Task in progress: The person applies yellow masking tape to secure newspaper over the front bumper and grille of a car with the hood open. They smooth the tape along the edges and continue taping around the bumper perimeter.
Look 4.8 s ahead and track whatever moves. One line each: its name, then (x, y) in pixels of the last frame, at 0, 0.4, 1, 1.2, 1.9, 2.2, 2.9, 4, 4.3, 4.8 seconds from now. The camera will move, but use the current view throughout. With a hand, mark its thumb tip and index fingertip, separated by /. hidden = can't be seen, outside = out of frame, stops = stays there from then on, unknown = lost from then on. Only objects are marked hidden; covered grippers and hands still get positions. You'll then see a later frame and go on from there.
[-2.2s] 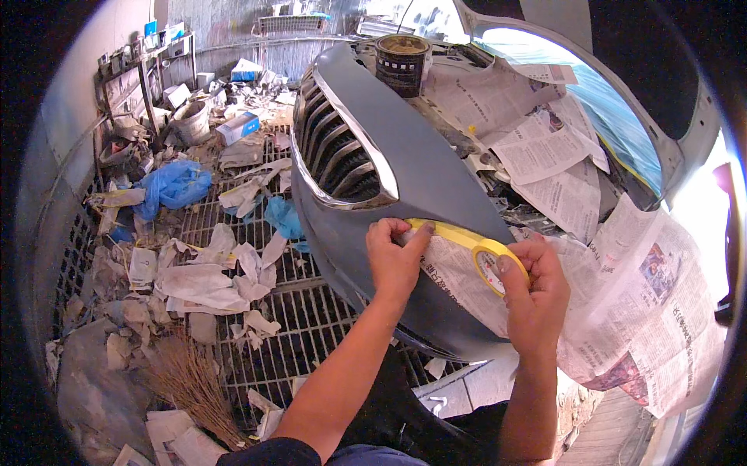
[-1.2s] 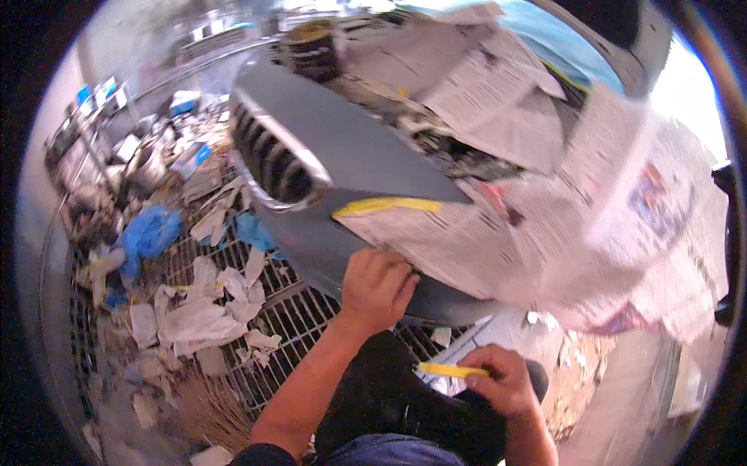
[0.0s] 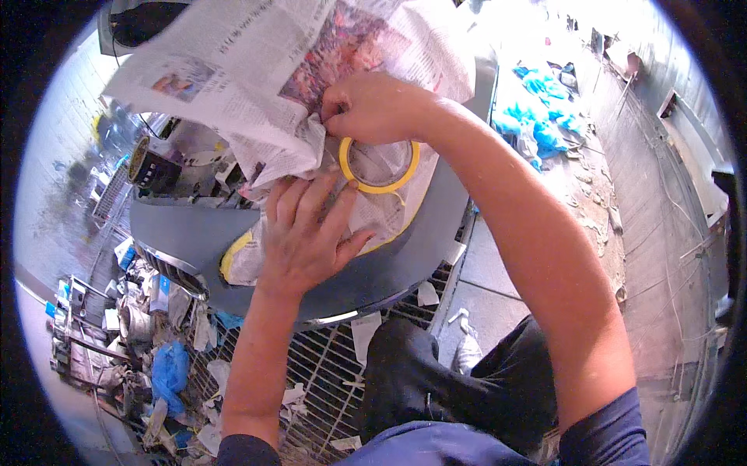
yellow masking tape roll: (379, 160) (382, 147) (405, 133) (401, 149) (478, 163) (447, 175) (441, 191) (452, 184) stops
large newspaper sheet: (321, 122) (308, 98) (294, 124) (296, 113) (334, 82) (382, 60) (416, 55) (397, 60) (391, 61) (386, 62)
left hand: (362, 227)/(350, 189) (349, 170)/(321, 128) (314, 139)/(297, 116) (317, 122)/(326, 76) (361, 108)/(348, 75) (344, 103)/(345, 69) (443, 86)/(441, 74) (443, 77)/(452, 68) (439, 80)/(449, 72) (438, 92)/(441, 83)
right hand: (329, 127)/(331, 115) (333, 113)/(340, 108) (346, 104)/(369, 102) (343, 121)/(368, 118) (469, 125)/(466, 109) (440, 135)/(447, 101) (433, 152)/(439, 114) (432, 177)/(432, 125) stops

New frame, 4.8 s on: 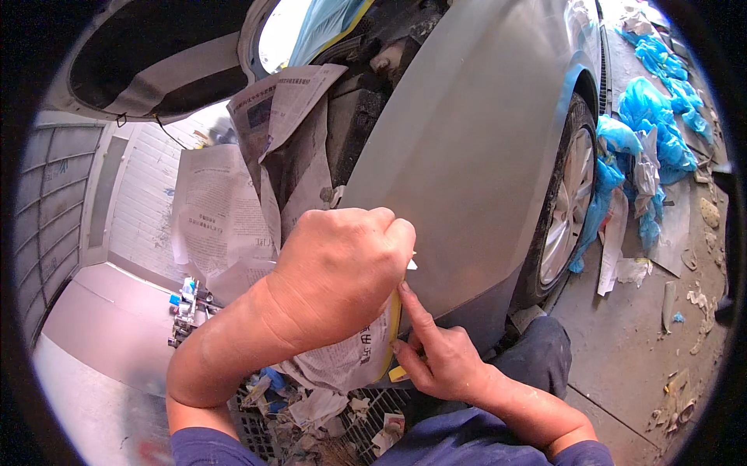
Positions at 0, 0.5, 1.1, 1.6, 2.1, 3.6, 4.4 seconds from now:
yellow masking tape roll: (403, 373) (400, 376) (392, 375) (388, 372) (392, 365) (403, 353) hidden
large newspaper sheet: (280, 274) (274, 281) (277, 273) (275, 271) (269, 274) (263, 287) (257, 289)
left hand: (388, 259)/(386, 249) (369, 290)/(376, 278) (367, 268)/(376, 256) (375, 261)/(373, 252) (375, 268)/(368, 269) (391, 310)/(382, 276) (389, 318)/(382, 273)
right hand: (399, 352)/(407, 284) (394, 356)/(404, 288) (389, 361)/(404, 290) (382, 352)/(405, 279) (387, 342)/(406, 268) (403, 327)/(406, 264) (406, 327)/(406, 264)

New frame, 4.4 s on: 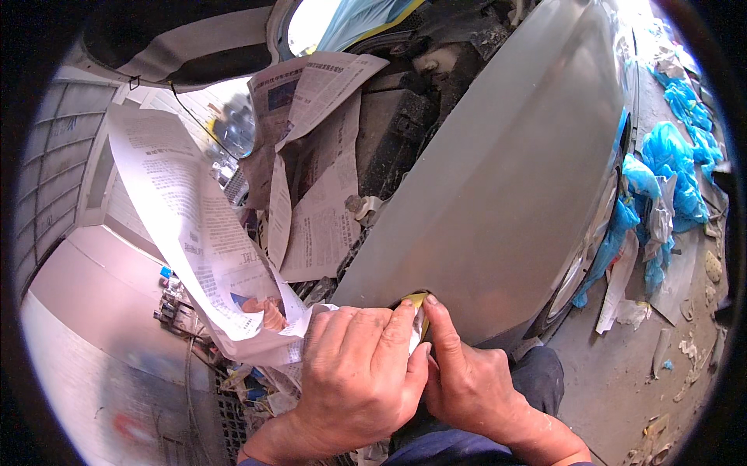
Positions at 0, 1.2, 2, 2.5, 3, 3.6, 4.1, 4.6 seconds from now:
yellow masking tape roll: hidden (445, 370) (445, 374) (442, 379) (439, 378) (408, 386) (392, 408) hidden
large newspaper sheet: (263, 303) (277, 293) (287, 328) (288, 322) (281, 320) (272, 318) (271, 323) (279, 321)
left hand: (408, 352)/(411, 306) (330, 369)/(319, 322) (295, 351)/(292, 342) (319, 382)/(308, 348) (363, 407)/(342, 365) (322, 390)/(320, 370) (324, 390)/(316, 360) (317, 367)/(316, 354)
right hand: (421, 359)/(434, 296) (449, 324)/(438, 294) (417, 329)/(403, 300) (399, 338)/(401, 319) (394, 329)/(414, 325) (378, 336)/(389, 325) (391, 374)/(358, 347) (388, 374)/(352, 345)

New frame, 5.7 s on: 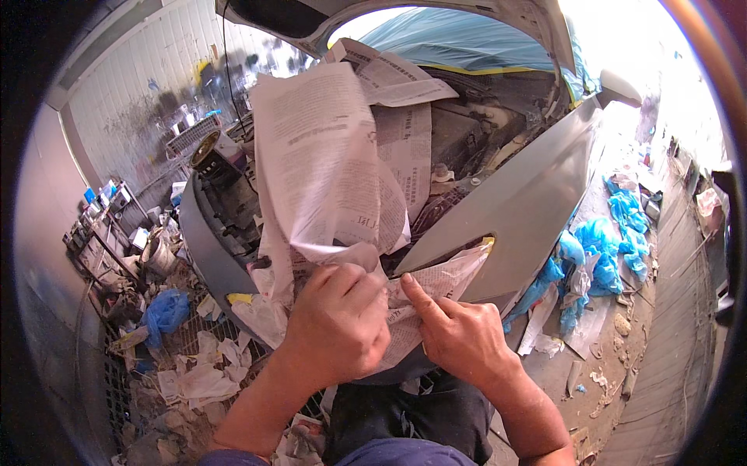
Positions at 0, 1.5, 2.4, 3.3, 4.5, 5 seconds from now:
yellow masking tape roll: hidden (461, 297) (491, 281) (473, 250) (469, 251) (484, 249)
left hand: (377, 322)/(386, 297) (380, 308)/(389, 286) (378, 292)/(371, 294) (381, 284)/(368, 287) (387, 297)/(393, 284) (396, 308)/(409, 279)
right hand: (427, 321)/(408, 275) (518, 248)/(490, 276) (465, 243)/(486, 251) (439, 260)/(475, 236) (442, 261)/(473, 243) (442, 262)/(473, 243)

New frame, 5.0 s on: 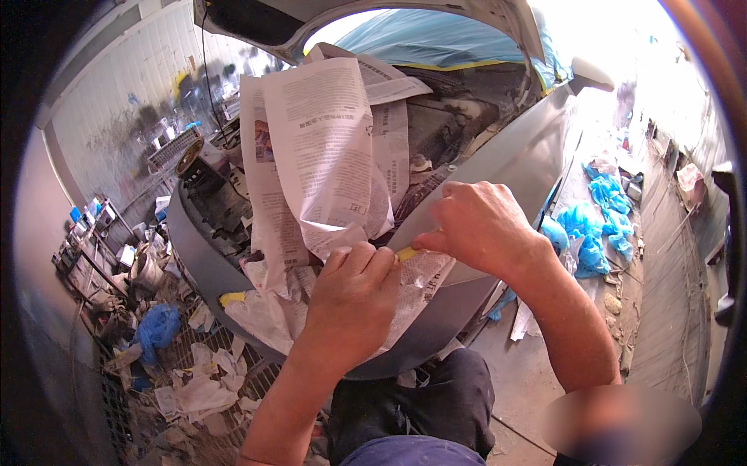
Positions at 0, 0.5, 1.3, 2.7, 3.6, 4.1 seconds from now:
yellow masking tape roll: (465, 231) (480, 228) (500, 221) (499, 227) (508, 231) (492, 254)
left hand: (385, 292)/(396, 263) (402, 284)/(404, 263) (414, 274)/(416, 254) (435, 261)/(439, 239) (454, 237)/(460, 222) (454, 224)/(459, 220)
right hand: (426, 246)/(454, 227) (444, 233)/(474, 215) (467, 219)/(495, 210) (466, 221)/(494, 215) (475, 215)/(498, 212) (472, 222)/(482, 230)

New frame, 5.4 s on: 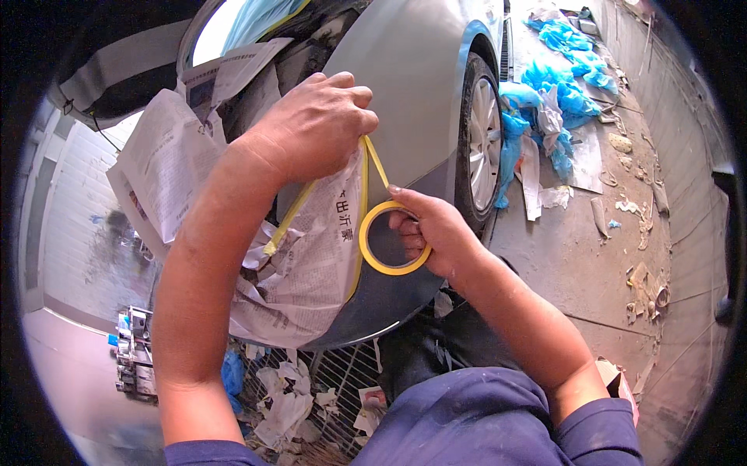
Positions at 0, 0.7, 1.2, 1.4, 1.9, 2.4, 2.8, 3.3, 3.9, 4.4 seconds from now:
yellow masking tape roll: (394, 238) (375, 246) (373, 244) (370, 242) (415, 330) (415, 345) (409, 339) (437, 371) stops
large newspaper sheet: (239, 227) (239, 227) (239, 227) (239, 227) (239, 227) (246, 240) (250, 243) (252, 223) (257, 220) (253, 216)
left hand: (354, 133)/(356, 129) (370, 147)/(359, 127) (365, 160)/(370, 117) (366, 163)/(370, 116) (383, 297)/(372, 286) (326, 333)/(320, 320) (316, 330)/(316, 318) (303, 314)/(298, 308) (305, 311)/(297, 310) (312, 307)/(304, 308)
right hand: (392, 184)/(396, 214) (372, 193)/(368, 223) (377, 191)/(372, 222) (370, 199)/(367, 226) (406, 296)/(406, 320) (403, 317)/(406, 340) (389, 316)/(398, 328) (429, 365)/(450, 370) stops

